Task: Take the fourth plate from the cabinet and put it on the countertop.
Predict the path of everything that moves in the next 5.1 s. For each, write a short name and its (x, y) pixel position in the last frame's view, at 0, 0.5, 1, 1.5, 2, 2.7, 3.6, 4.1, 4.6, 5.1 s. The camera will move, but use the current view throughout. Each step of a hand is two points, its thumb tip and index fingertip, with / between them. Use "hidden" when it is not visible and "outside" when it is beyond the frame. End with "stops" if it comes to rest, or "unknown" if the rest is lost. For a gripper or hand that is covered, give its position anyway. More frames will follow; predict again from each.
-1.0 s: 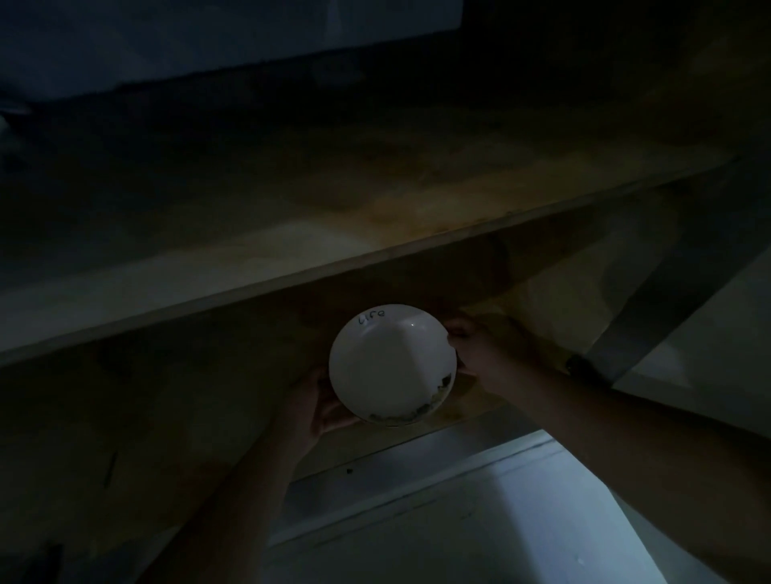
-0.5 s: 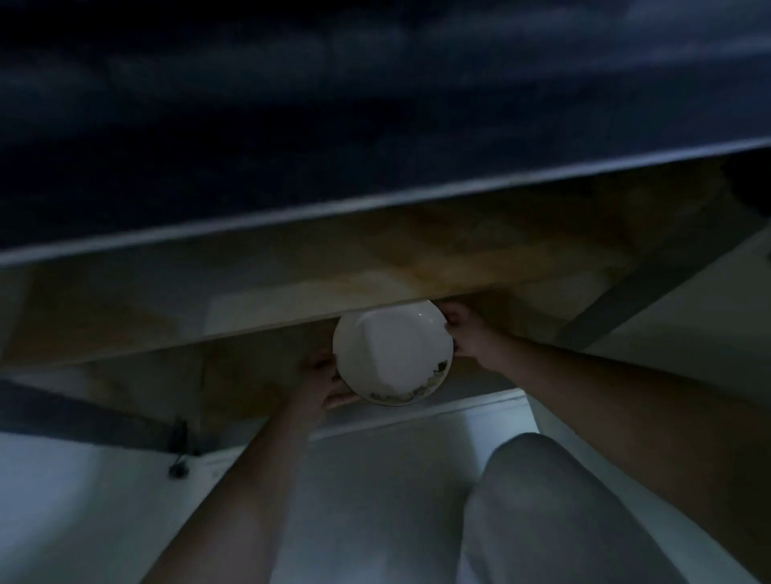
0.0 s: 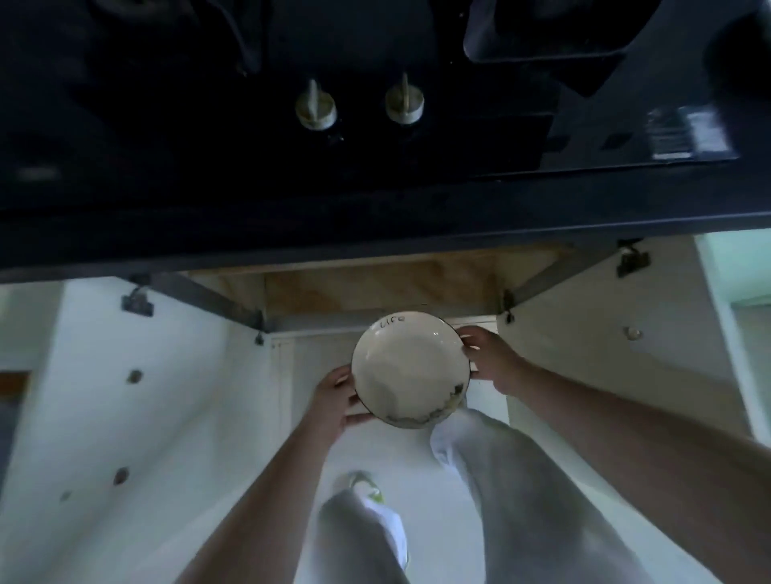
white plate with cartoon cats and 'Life' lettering: (411, 370) (322, 536) outside hidden hidden hidden hidden outside outside outside
left hand: (362, 382)/(362, 372) (193, 541)/(211, 514) outside unknown
right hand: (462, 348)/(453, 339) (434, 481)/(404, 461) outside unknown

